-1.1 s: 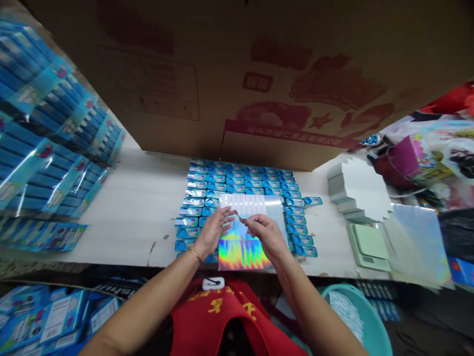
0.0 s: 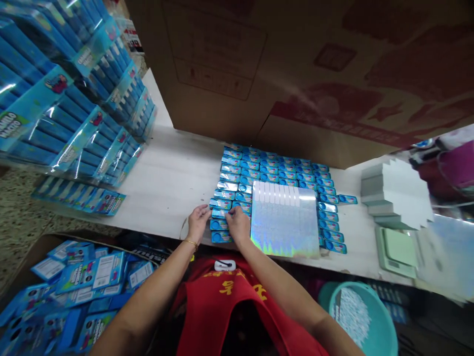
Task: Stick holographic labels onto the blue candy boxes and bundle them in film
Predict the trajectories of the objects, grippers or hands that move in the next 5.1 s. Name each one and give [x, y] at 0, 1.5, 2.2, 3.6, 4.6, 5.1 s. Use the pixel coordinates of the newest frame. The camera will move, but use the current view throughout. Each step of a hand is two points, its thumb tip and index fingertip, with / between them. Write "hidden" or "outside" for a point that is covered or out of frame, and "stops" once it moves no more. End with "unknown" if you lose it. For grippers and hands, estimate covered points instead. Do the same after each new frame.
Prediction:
holographic label strip: hidden hidden [291, 216] [216, 225] [221, 223] [221, 223]
left hand: [212, 211]/[207, 205] [285, 222]/[283, 204] [286, 228]/[278, 209] [210, 224]/[205, 216] [208, 216]/[203, 210] [294, 226]/[294, 205]
right hand: [230, 214]/[229, 213] [307, 193]/[301, 188] [310, 220]/[305, 221] [226, 226]/[224, 228] [238, 235]/[226, 229] [315, 186]/[311, 180]

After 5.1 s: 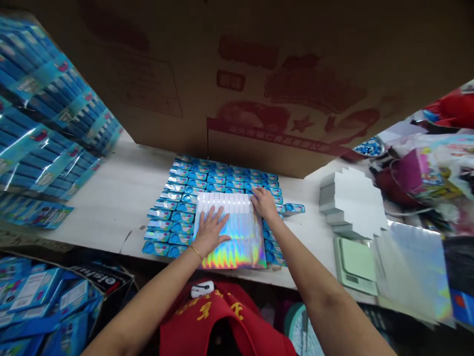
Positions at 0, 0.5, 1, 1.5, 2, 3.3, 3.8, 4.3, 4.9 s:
holographic label sheet: [229, 229] [229, 230] [225, 231] [225, 231] [225, 231] [225, 232] [230, 230] [244, 232] [242, 229]
holographic label strip: hidden hidden [221, 221] [143, 251] [148, 250] [153, 249] stops
left hand: [228, 238]/[229, 216] [231, 237]/[230, 216] [213, 228]/[216, 213] [129, 253]/[132, 243] [135, 248]/[137, 239] [193, 219]/[195, 205] [225, 227]/[226, 210] [220, 220]/[217, 206] [164, 242]/[161, 224]
right hand: [253, 196]/[252, 190] [253, 203]/[250, 201] [227, 227]/[228, 228] [153, 250]/[156, 250] [154, 253]/[156, 253] [260, 208]/[263, 199] [258, 202]/[255, 197] [266, 199]/[263, 193] [153, 213]/[160, 194]

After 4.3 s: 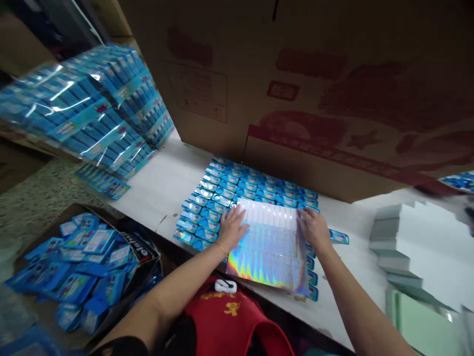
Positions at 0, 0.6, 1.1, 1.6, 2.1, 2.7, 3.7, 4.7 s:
long row of blue candy boxes: [194, 212] [193, 212] [185, 206] [166, 193] stops
short row of blue candy boxes: [213, 172] [213, 172] [213, 172] [213, 172] [197, 162] [185, 156] stops
left hand: [246, 225]/[245, 211] [192, 232]/[193, 215] [184, 221]/[181, 206] [166, 207]/[163, 190] [176, 197]/[175, 182] [175, 197]/[175, 183] [262, 225]/[265, 206] [266, 223]/[266, 205]
right hand: [300, 215]/[298, 209] [188, 203]/[196, 188] [176, 196]/[184, 182] [174, 182]/[179, 160] [193, 174]/[192, 155] [241, 177]/[242, 164] [304, 215]/[299, 210] [325, 240]/[320, 242]

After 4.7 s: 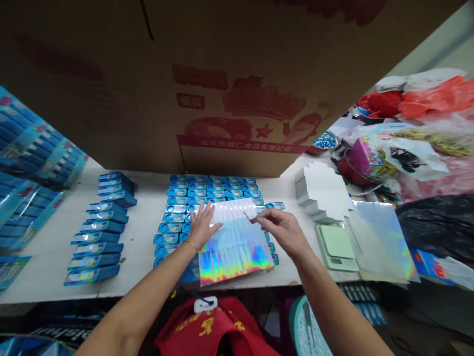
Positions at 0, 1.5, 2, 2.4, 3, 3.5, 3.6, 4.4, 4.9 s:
holographic label sheet: [232, 239] [219, 239] [223, 237] [230, 241] [218, 250] [218, 261] [213, 255] [201, 265] [238, 247]
holographic label strip: [247, 217] [161, 279] [165, 277] stops
left hand: [222, 223]/[218, 207] [151, 281]/[156, 270] [155, 255]/[161, 241] [204, 230]/[197, 217] [189, 233]/[191, 219] [175, 246]/[178, 232] [171, 245]/[177, 240] [181, 233]/[181, 227] [205, 212]/[201, 220]
right hand: [259, 218]/[258, 221] [171, 285]/[173, 272] [238, 234]/[239, 224] [252, 220]/[260, 212] [253, 238]/[260, 222] [265, 244]/[268, 227] [257, 246]/[264, 229] [237, 260]/[245, 258] [278, 219]/[282, 228]

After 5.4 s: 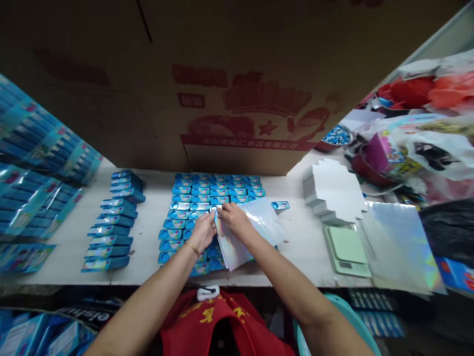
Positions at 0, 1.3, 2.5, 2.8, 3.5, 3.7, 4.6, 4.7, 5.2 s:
holographic label sheet: [250, 230] [223, 232] [225, 229] [228, 231] [222, 230] [223, 231] stops
holographic label strip: hidden hidden hidden hidden hidden [192, 228] [161, 246] [165, 247] [168, 247]
left hand: [218, 210]/[218, 214] [151, 262]/[153, 254] [202, 224]/[204, 222] [204, 221]/[203, 225] [198, 221]/[198, 225] [197, 222]/[198, 222] [154, 245]/[156, 237] [156, 244]/[159, 236] [158, 235]/[164, 228]
right hand: [219, 217]/[215, 211] [167, 261]/[169, 265] [209, 219]/[207, 211] [213, 225]/[209, 220] [204, 225]/[202, 222] [195, 227]/[194, 229] [168, 245]/[167, 248] [170, 245]/[170, 247] [177, 251]/[174, 243]

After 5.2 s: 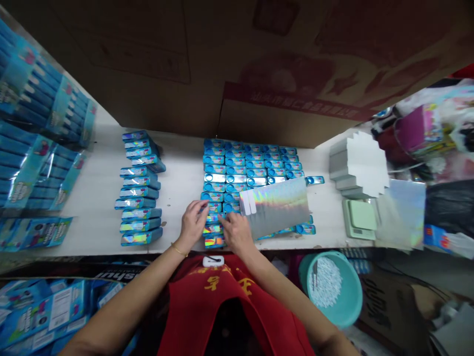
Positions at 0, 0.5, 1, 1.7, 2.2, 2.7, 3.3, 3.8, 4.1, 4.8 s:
holographic label strip: hidden hidden [245, 203] [203, 207] [207, 207] stops
holographic label strip: hidden hidden hidden hidden hidden hidden [249, 193] [209, 198] stops
left hand: [208, 208]/[210, 201] [252, 194]/[251, 196] [229, 199]/[231, 193] [197, 205]/[195, 196] [192, 207]/[195, 200] [248, 195]/[248, 197] [225, 192]/[231, 190] [197, 194]/[200, 191] stops
right hand: [228, 224]/[221, 215] [261, 199]/[254, 193] [255, 200]/[255, 206] [215, 207]/[214, 209] [219, 218]/[212, 207] [263, 195]/[258, 190] [262, 190]/[261, 194] [222, 198]/[222, 201] [218, 197]/[217, 200] [217, 196]/[218, 197]

